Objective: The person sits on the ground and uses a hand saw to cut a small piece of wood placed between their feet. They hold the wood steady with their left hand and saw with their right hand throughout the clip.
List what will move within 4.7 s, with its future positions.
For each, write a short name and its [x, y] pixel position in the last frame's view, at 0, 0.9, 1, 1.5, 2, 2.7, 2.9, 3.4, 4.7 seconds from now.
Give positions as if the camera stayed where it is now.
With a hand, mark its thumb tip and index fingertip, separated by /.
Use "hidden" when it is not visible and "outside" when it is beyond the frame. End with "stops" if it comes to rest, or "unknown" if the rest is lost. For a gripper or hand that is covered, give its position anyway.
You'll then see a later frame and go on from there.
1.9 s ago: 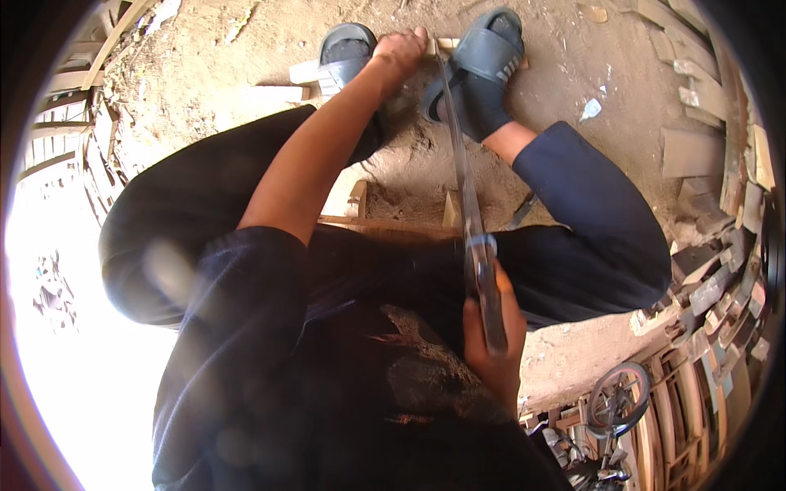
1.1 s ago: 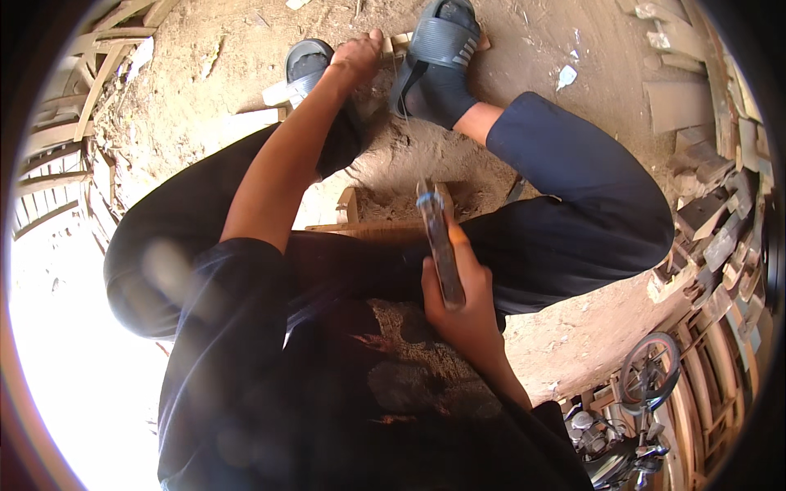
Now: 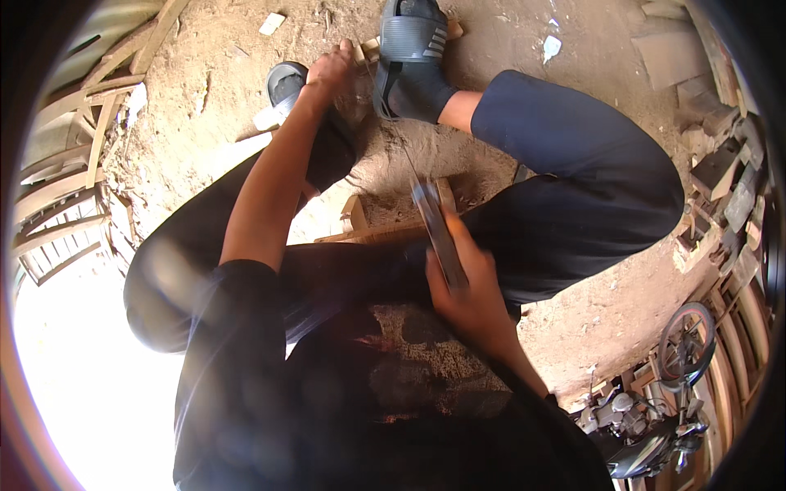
hand saw with wooden handle: [416, 179] [414, 149] [419, 167] [414, 150] [413, 128] [426, 167] [408, 126] [429, 173] [436, 188]
left hand: [344, 66]/[341, 54] [348, 63]/[339, 46] [351, 63]/[339, 45] [355, 62]/[346, 49] [366, 61]/[355, 41] [351, 64]/[343, 50] [350, 62]/[343, 49] [347, 57]/[343, 48] [354, 67]/[348, 49]
right hand: [439, 266]/[444, 217] [438, 246]/[443, 196] [439, 253]/[445, 204] [437, 223]/[445, 178] [439, 198]/[447, 158] [449, 232]/[452, 183] [438, 211]/[439, 164] [448, 235]/[448, 187] [458, 257]/[456, 206]

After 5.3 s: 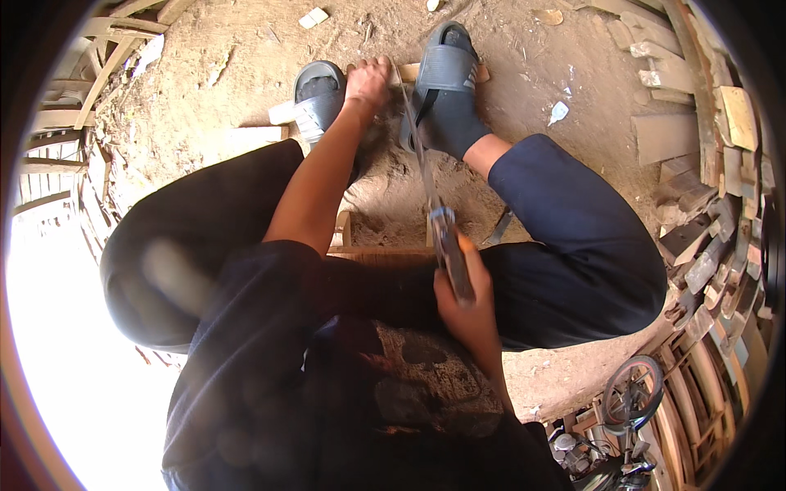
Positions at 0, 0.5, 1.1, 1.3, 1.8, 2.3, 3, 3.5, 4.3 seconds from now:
hand saw with wooden handle: [435, 199] [445, 178] [444, 207] [438, 182] [444, 217] [443, 198] [474, 196] [468, 196] [446, 168]
left hand: [384, 83]/[382, 66] [392, 90]/[383, 67] [389, 89]/[382, 72] [384, 87]/[381, 71] [386, 91]/[383, 73] [393, 94]/[382, 71] [407, 87]/[394, 61] [399, 89]/[391, 64] [402, 95]/[386, 69]
right hand: [448, 278]/[457, 234] [452, 254]/[467, 206] [450, 274]/[462, 227] [445, 263]/[459, 216] [455, 284]/[464, 238] [457, 279]/[463, 232] [495, 277]/[502, 240] [481, 273]/[490, 235] [461, 232]/[468, 204]

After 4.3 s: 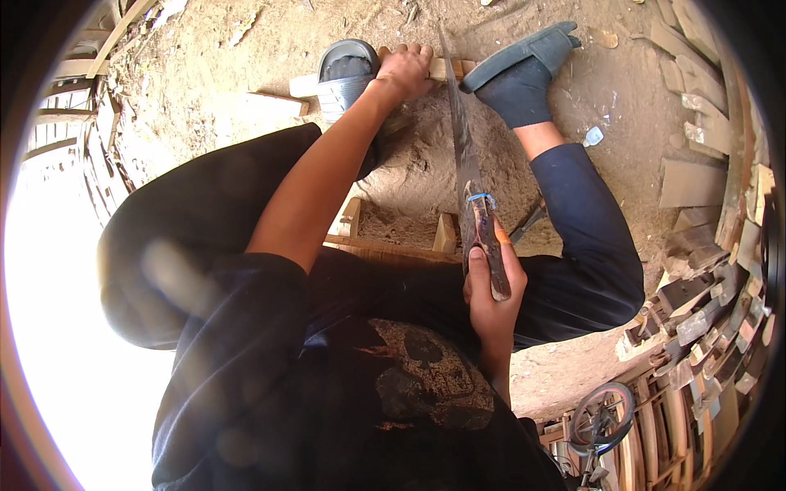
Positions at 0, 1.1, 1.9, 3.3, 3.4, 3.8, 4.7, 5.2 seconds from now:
hand saw with wooden handle: [472, 182] [467, 185] [475, 180] [471, 212] [460, 201] [470, 175] [473, 196] [469, 182]
left hand: [434, 85]/[421, 54] [436, 84]/[420, 46] [435, 82]/[420, 51] [425, 65]/[427, 44] [423, 64]/[425, 44] [414, 64]/[426, 48] [436, 81]/[419, 50] [433, 81]/[418, 50]
right hand: [475, 253]/[487, 223] [461, 256]/[480, 222] [469, 257]/[482, 220] [464, 277]/[484, 235] [462, 272]/[477, 232] [466, 260]/[480, 222] stops

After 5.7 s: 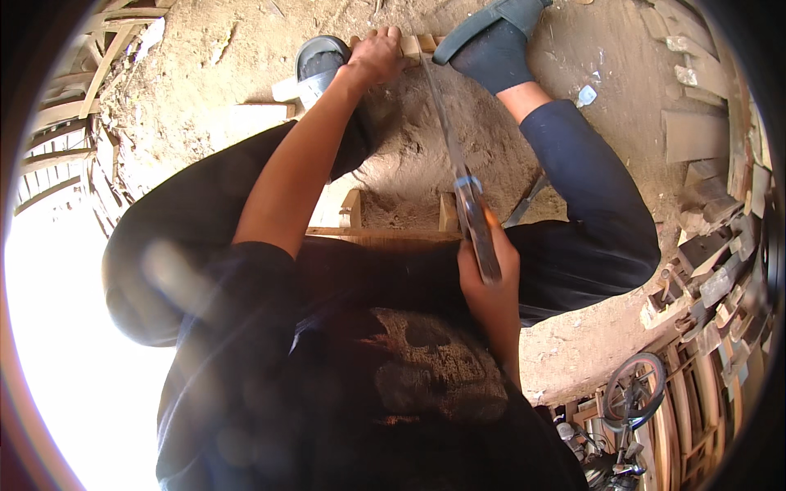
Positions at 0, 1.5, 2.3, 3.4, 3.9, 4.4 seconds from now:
hand saw with wooden handle: [459, 168] [432, 98] [420, 66] [426, 65] [431, 117] [426, 87]
right hand: [466, 244]/[477, 197] [442, 170]/[444, 138] [429, 140]/[434, 105] [429, 144]/[437, 109] [437, 172]/[442, 137] [432, 163]/[440, 126]

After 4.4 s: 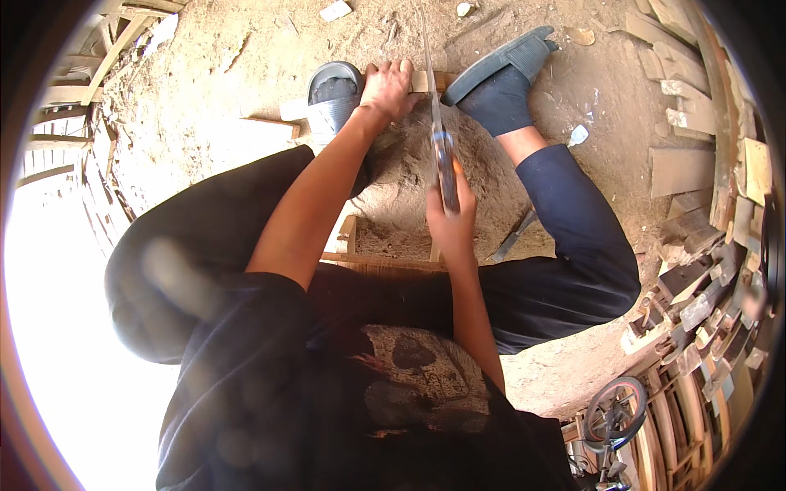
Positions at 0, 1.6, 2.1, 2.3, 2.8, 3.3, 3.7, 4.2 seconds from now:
hand saw with wooden handle: [437, 123] [437, 107] [441, 156] [437, 89] [433, 142] [436, 129] [436, 126] [439, 95]
left hand: [420, 95]/[406, 68] [406, 99]/[406, 77] [404, 97]/[407, 74] [406, 90]/[408, 69] [400, 95]/[400, 68] [403, 92]/[396, 66] stops
right hand: [436, 197]/[447, 162] [438, 182]/[444, 151] [441, 209]/[452, 176] [436, 166]/[446, 129] [427, 209]/[443, 174] [428, 202]/[444, 168] [434, 186]/[450, 148] [437, 163]/[445, 127]

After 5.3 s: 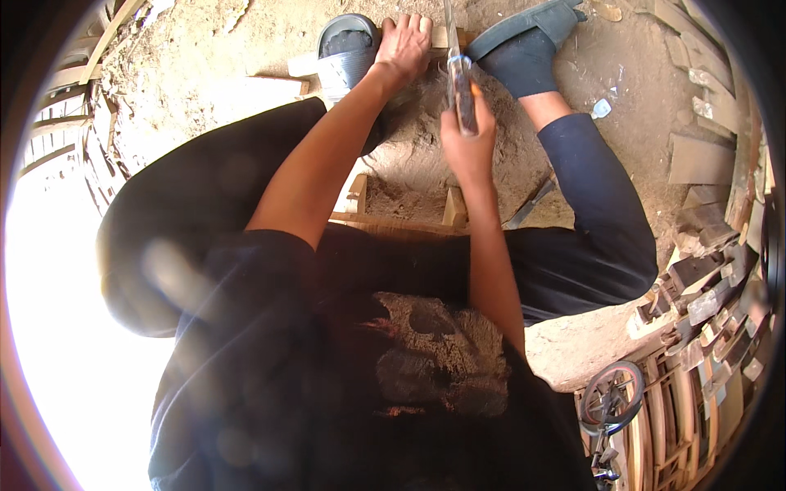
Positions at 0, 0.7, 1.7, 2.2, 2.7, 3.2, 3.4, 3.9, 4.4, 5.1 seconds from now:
hand saw with wooden handle: [454, 52] [455, 79] [470, 225] [474, 170] [472, 224] [473, 172] [483, 223] [474, 180] [477, 210] [473, 204]
left hand: [421, 49]/[421, 30] [423, 46]/[416, 28] [435, 62]/[417, 25] [435, 59]/[415, 18] [425, 58]/[405, 21] [431, 57]/[411, 17] [432, 62]/[412, 21] [437, 59]/[415, 16] [422, 51]/[411, 20] [431, 53]/[420, 23]
right hand: [452, 119]/[462, 86] [454, 146]/[465, 110] [469, 287]/[488, 247] [470, 256]/[490, 209] [469, 292]/[485, 247] [469, 264]/[485, 217] [478, 291]/[500, 244] [477, 261]/[492, 215] [481, 287]/[495, 241] [483, 272]/[490, 232]

